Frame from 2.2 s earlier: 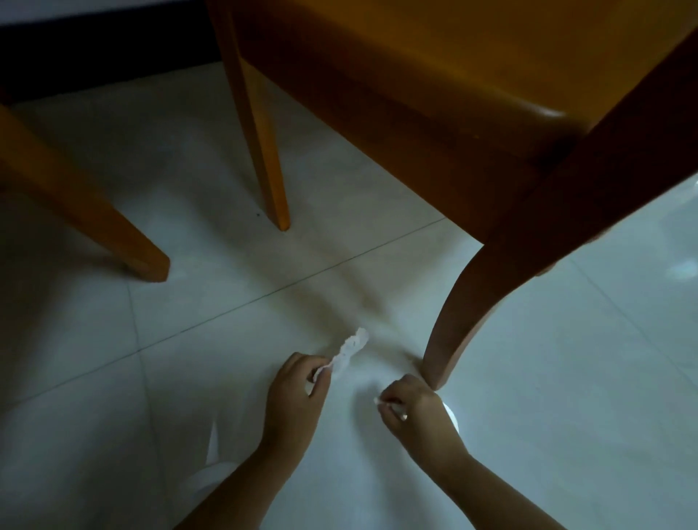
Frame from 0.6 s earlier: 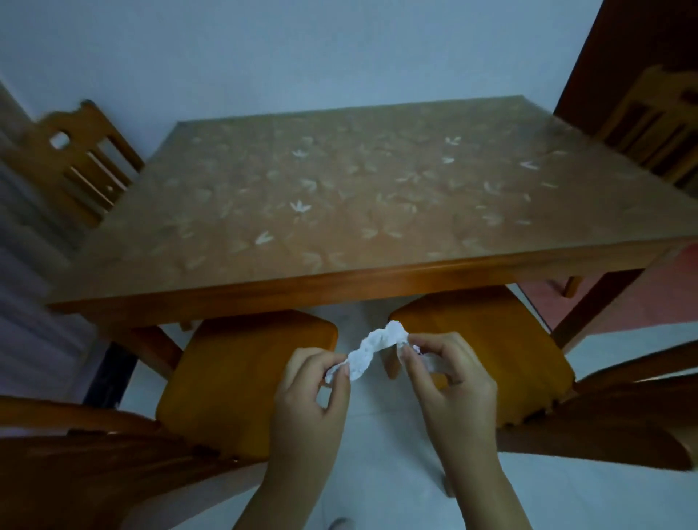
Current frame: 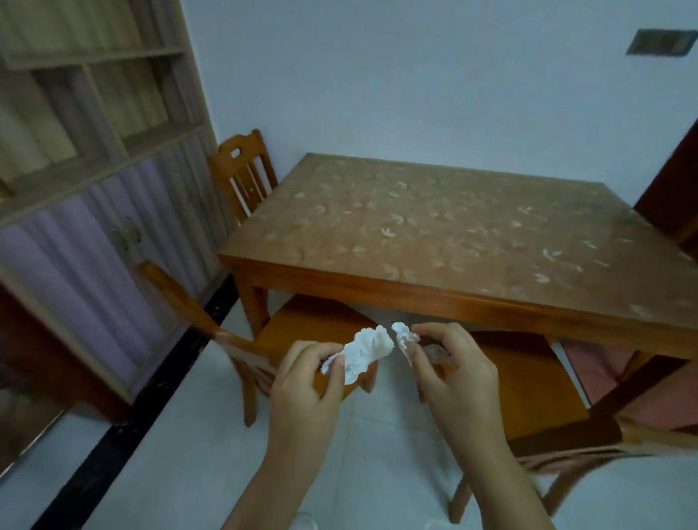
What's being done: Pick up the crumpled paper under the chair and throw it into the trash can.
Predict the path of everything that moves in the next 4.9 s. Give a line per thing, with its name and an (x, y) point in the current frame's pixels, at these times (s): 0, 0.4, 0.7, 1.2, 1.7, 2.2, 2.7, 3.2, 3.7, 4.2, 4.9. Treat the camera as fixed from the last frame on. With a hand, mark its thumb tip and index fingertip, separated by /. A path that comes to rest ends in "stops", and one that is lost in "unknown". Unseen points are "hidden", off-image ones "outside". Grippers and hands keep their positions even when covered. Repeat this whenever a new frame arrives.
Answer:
larger crumpled white paper: (362, 351) (135, 443) outside hidden hidden hidden hidden hidden hidden hidden hidden
smaller crumpled white paper: (405, 339) (232, 383) outside hidden hidden hidden outside outside outside hidden hidden
left hand: (342, 355)/(347, 351) (159, 430)/(167, 420) outside unknown
right hand: (406, 344)/(406, 335) (241, 384)/(238, 376) outside unknown

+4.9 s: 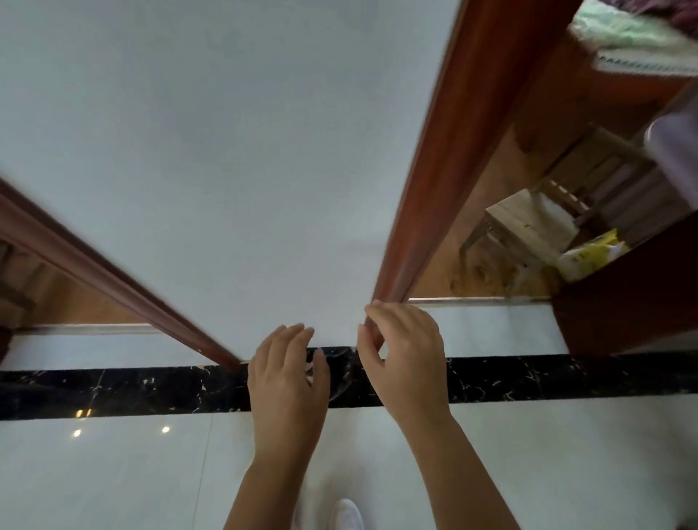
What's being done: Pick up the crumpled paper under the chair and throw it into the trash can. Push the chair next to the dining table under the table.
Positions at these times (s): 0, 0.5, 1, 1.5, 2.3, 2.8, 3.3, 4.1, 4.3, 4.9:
left hand: (317, 351)/(309, 333) (463, 352)/(453, 323) (587, 456)/(581, 392) unknown
right hand: (362, 323)/(366, 312) (536, 340)/(534, 316) unknown

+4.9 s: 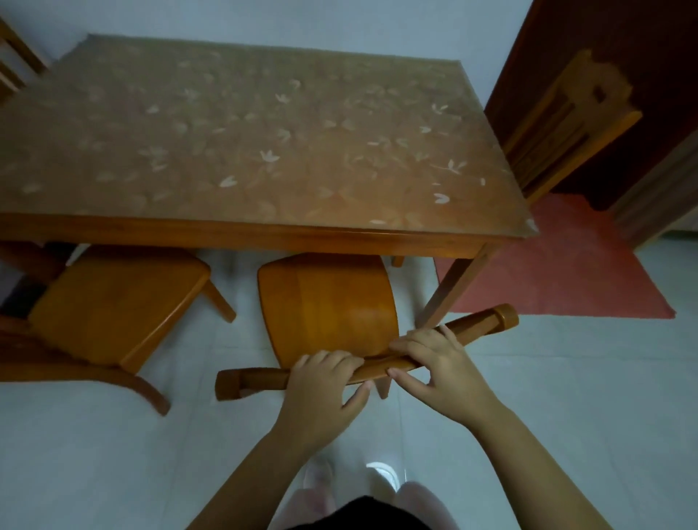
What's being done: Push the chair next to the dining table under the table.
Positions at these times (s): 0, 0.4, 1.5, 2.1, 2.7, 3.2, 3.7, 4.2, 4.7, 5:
wooden slat-back dining chair: (344, 333) (342, 336) (334, 315) (332, 279) (335, 280) (327, 273) (327, 270) (326, 269) (179, 281) (179, 281)
left hand: (374, 381)/(366, 376) (384, 378)/(370, 367) (341, 351)/(343, 338) (326, 256)/(326, 252) (328, 248)/(327, 241) (313, 238)/(314, 230) (317, 234)/(316, 228) (307, 224)/(299, 223) (137, 244)/(134, 242) outside
right hand: (387, 365)/(387, 351) (392, 373)/(380, 367) (344, 349)/(350, 341) (325, 260)/(334, 258) (324, 244)/(336, 246) (312, 233)/(322, 236) (316, 233)/(325, 235) (314, 235)/(319, 226) (175, 242)/(181, 234) outside

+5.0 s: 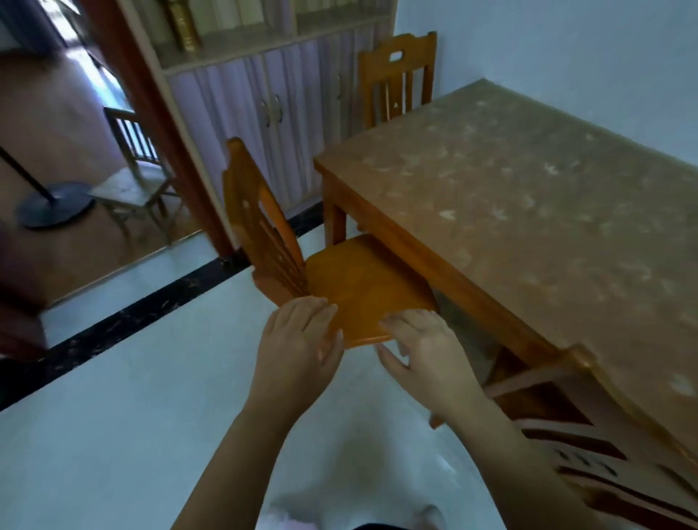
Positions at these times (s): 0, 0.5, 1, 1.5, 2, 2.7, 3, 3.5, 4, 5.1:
wooden slat-back dining chair: (316, 273) (316, 273) (316, 273) (323, 286) (328, 284) (364, 295) (390, 298) (415, 301) (405, 301) (409, 293)
left hand: (340, 332)/(330, 315) (183, 263)/(190, 253) (207, 195)/(212, 185) (224, 180)/(240, 178) (237, 195)/(247, 190) (304, 219)/(309, 219) (349, 229)/(350, 229) (396, 240)/(392, 237) (386, 239)/(384, 238) (394, 234)/(396, 227)
right hand: (375, 343)/(379, 329) (218, 252)/(236, 241) (212, 200)/(232, 195) (222, 197)/(242, 195) (229, 204)/(247, 209) (312, 237)/(323, 233) (361, 245)/(373, 247) (412, 248)/(420, 248) (400, 253)/(409, 245) (407, 245)/(418, 241)

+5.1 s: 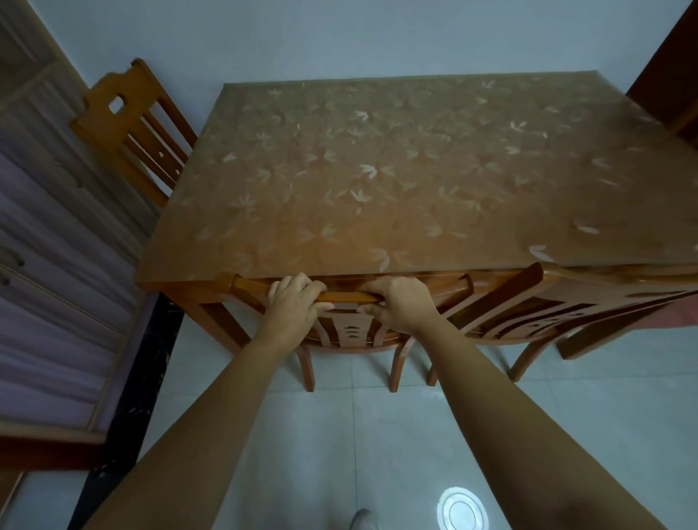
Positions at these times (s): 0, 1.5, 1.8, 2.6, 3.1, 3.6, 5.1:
wooden slat-back dining chair: (545, 311) (545, 311) (545, 311) (545, 311) (545, 311) (564, 300) (605, 318)
wooden slat-back dining chair: (351, 319) (344, 331) (343, 332) (342, 334) (332, 333) stops
left hand: (330, 300)/(322, 290) (317, 321)/(310, 313) (319, 320)/(309, 315) (317, 320)/(309, 314) (382, 318)/(379, 294) (591, 295)/(571, 274) (613, 297)/(598, 286)
right hand: (356, 301)/(356, 286) (348, 320)/(348, 308) (343, 321)/(344, 307) (346, 324)/(349, 308) (440, 325)/(442, 298) (629, 300)/(631, 269) outside

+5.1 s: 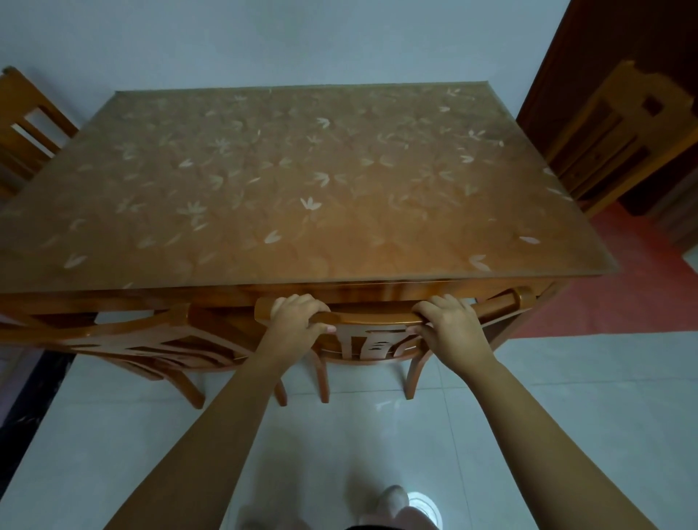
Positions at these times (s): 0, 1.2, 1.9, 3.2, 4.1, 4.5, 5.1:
wooden slat-back dining chair: (376, 333) (381, 340) (378, 340) (619, 295) hidden hidden hidden
left hand: (335, 315)/(331, 303) (336, 317)/(331, 305) (345, 330)/(331, 310) outside outside outside outside/(687, 76)
right hand: (412, 329)/(416, 315) (413, 331)/(418, 318) (413, 342)/(416, 319) outside outside outside outside

